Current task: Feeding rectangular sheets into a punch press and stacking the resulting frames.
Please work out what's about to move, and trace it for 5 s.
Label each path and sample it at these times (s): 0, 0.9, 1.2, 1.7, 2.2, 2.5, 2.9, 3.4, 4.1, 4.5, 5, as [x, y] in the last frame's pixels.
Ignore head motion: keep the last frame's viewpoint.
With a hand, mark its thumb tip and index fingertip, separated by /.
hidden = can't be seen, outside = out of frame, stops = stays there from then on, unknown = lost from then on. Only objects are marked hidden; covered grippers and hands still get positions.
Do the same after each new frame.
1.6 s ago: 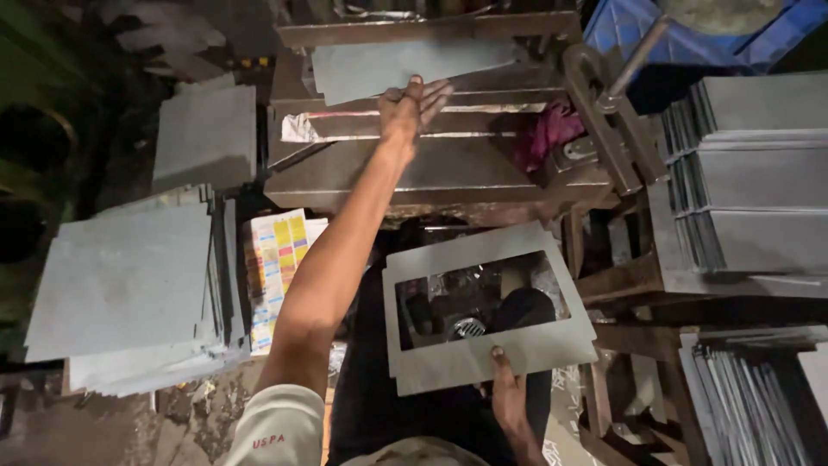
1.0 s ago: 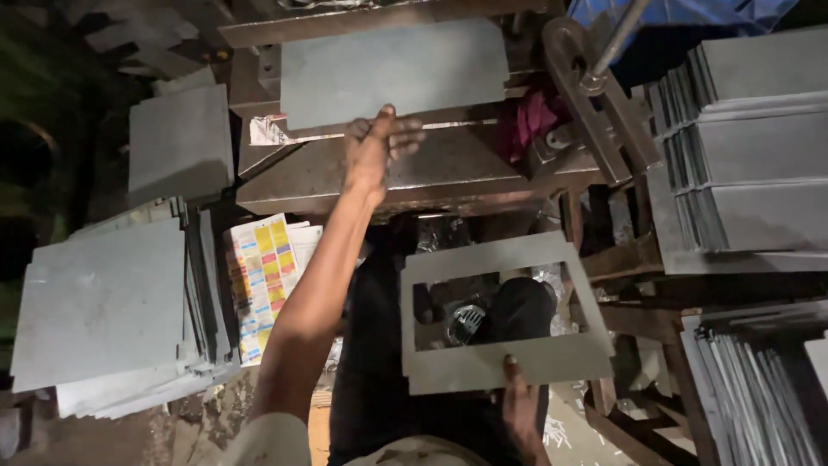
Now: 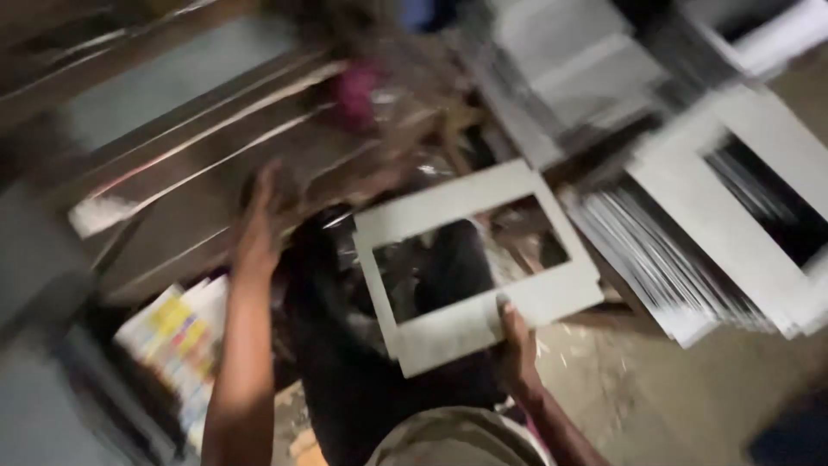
grey metal frame: [468, 265] [815, 239] [815, 243] hidden hidden hidden hidden hidden hidden hidden hidden
grey metal sheet: [32, 408] [32, 408] [32, 408] [32, 408] [32, 408] [32, 408] outside outside outside [41, 447] outside
left hand: [263, 178]/[279, 166] [369, 305]/[377, 295] [381, 307]/[388, 298] [358, 314]/[359, 300] outside outside outside outside outside [140, 415]/[27, 418] outside
right hand: [512, 307]/[497, 307] [727, 232]/[788, 229] [681, 255]/[785, 214] [626, 239]/[662, 215] [382, 328]/[380, 318] [381, 346]/[377, 335] [389, 345]/[382, 333] [385, 345]/[380, 334] [387, 332]/[385, 323] [382, 338]/[378, 327] [374, 331]/[369, 324]

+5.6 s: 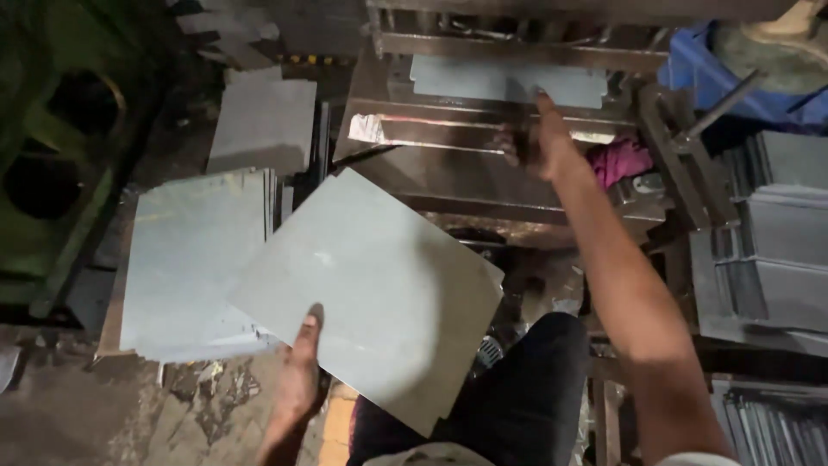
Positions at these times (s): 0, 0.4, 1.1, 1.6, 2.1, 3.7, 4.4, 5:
grey metal sheet: [507, 78] [517, 72] [529, 320] [513, 353] [519, 356] hidden hidden hidden
grey metal sheet: [367, 298] [373, 280] [502, 112] [516, 80] [520, 62] hidden hidden hidden
grey metal sheet: [194, 263] [194, 263] [194, 263] [194, 263] [194, 263] [194, 263] [194, 255] [181, 243]
left hand: [307, 318]/[319, 309] [311, 318]/[322, 313] [478, 148]/[478, 138] [508, 89]/[499, 105] [520, 80]/[526, 95] [446, 335]/[446, 319] [257, 261]/[192, 236] [193, 265]/[187, 265]
right hand: [538, 89]/[501, 125] [525, 97]/[498, 111] [556, 375]/[563, 364] [538, 399]/[538, 391] [552, 411]/[554, 405] [664, 336]/[689, 336] [522, 342]/[538, 326] [488, 331]/[494, 311]

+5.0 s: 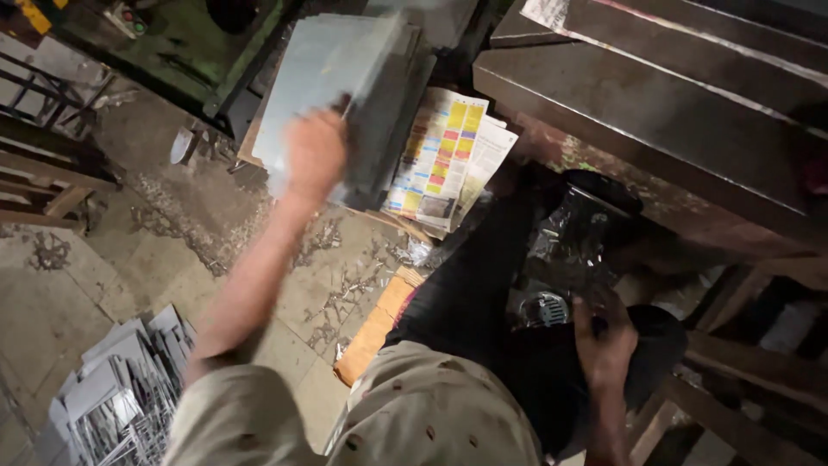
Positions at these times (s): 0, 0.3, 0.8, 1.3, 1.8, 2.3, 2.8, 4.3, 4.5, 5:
grey metal sheet: hidden outside outside [734, 130] [627, 313] [614, 321] outside hidden hidden hidden
grey metal sheet: [330, 101] [371, 86] [498, 220] [552, 180] [771, 15] outside [817, 2] stops
grey metal sheet: hidden hidden [333, 115] [333, 115] [333, 115] [333, 115] [333, 115] [333, 115] [313, 107] [335, 137]
left hand: [332, 127]/[327, 127] [304, 129]/[307, 112] [438, 244]/[446, 237] [483, 225]/[493, 228] [723, 57]/[713, 59] outside/[760, 7] [648, 245]/[656, 245] [384, 78]/[358, 42] [357, 79]/[318, 48] [410, 166]/[357, 112]
right hand: [580, 300]/[597, 284] [653, 230]/[654, 223] outside/[765, 31] [641, 223]/[683, 204] [637, 375]/[637, 368] [619, 380]/[621, 379] outside [725, 422]/[774, 433] [702, 379]/[763, 391] [591, 305]/[623, 295]

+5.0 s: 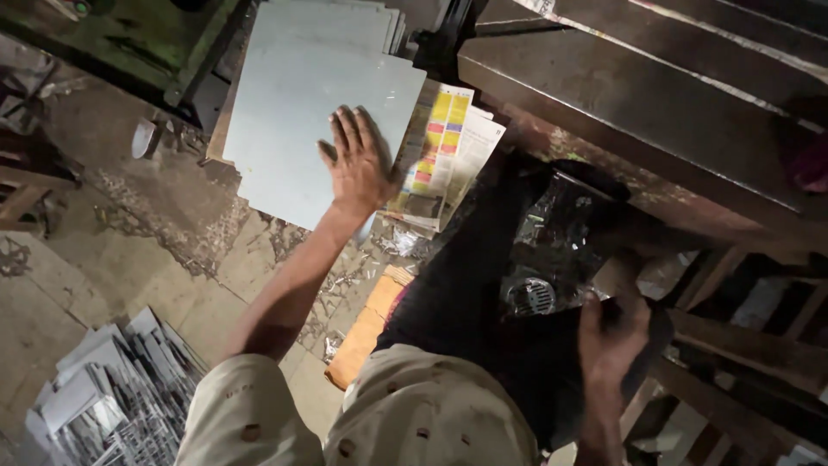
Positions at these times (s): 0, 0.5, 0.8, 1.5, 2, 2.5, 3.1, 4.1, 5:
grey metal sheet: outside outside [767, 9] [734, 197] [627, 328] [625, 333] outside outside hidden
grey metal sheet: [330, 136] [292, 63] [449, 228] [520, 175] [743, 23] outside outside stops
left hand: [408, 163]/[352, 110] [247, 103]/[250, 82] [394, 247]/[393, 233] [463, 218]/[470, 211] [706, 67]/[702, 61] outside/[755, 18] [644, 233]/[647, 229] [552, 299]/[553, 293] [382, 100]/[338, 65]
right hand: [591, 297]/[622, 287] [677, 202]/[683, 191] [799, 43]/[706, 74] [634, 276]/[667, 258] [628, 388]/[615, 379] [619, 387]/[619, 378] outside outside [659, 354]/[694, 353]

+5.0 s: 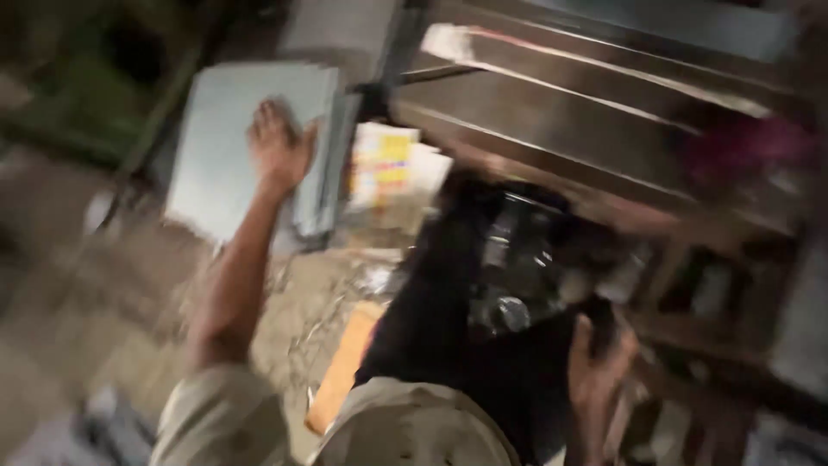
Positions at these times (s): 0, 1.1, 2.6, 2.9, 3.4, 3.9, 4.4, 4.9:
grey metal sheet: [673, 19] [673, 19] [564, 302] [569, 310] [679, 386] outside outside outside
grey metal sheet: [252, 149] [238, 123] [623, 13] [624, 6] [645, 10] stops
left hand: [314, 126]/[270, 101] [208, 202]/[211, 184] [593, 29]/[588, 47] [619, 8]/[609, 29] [532, 195]/[524, 183] [514, 288]/[520, 275] [503, 291]/[510, 276] [499, 294]/[507, 285]
right hand: [584, 316]/[614, 312] [597, 130]/[596, 142] [565, 351]/[553, 348] [564, 366]/[573, 354] outside/[644, 446] outside outside outside

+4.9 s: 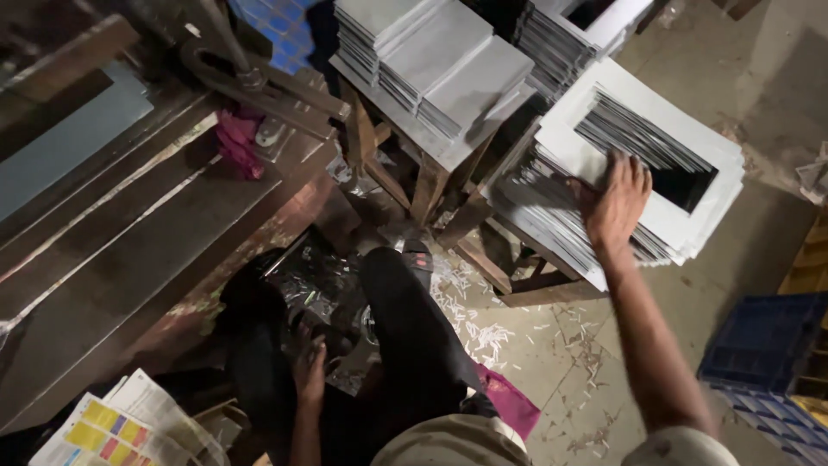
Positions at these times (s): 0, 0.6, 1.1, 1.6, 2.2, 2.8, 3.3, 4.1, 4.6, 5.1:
grey metal sheet: [643, 151] hidden hidden hidden hidden hidden hidden hidden [662, 154] [662, 154]
grey metal sheet: [67, 140] [67, 140] [67, 140] [67, 140] [89, 157] [165, 181] [336, 286] [351, 333] [413, 303] [722, 124]
grey metal sheet: outside outside outside outside outside [148, 444] [111, 246] [68, 153] [96, 127] [96, 127]
left hand: [322, 347]/[318, 334] outside outside outside outside outside [117, 300]/[121, 291] [54, 164]/[76, 185] [195, 215]/[198, 204] [327, 310]/[328, 303]
right hand: [568, 185]/[614, 150] [312, 361]/[309, 346] [318, 356]/[312, 343] [292, 367]/[285, 354] [96, 142]/[108, 198] [225, 209]/[217, 212] [380, 299]/[384, 292] [394, 332]/[400, 324] [469, 312]/[459, 310] [721, 200]/[694, 190]

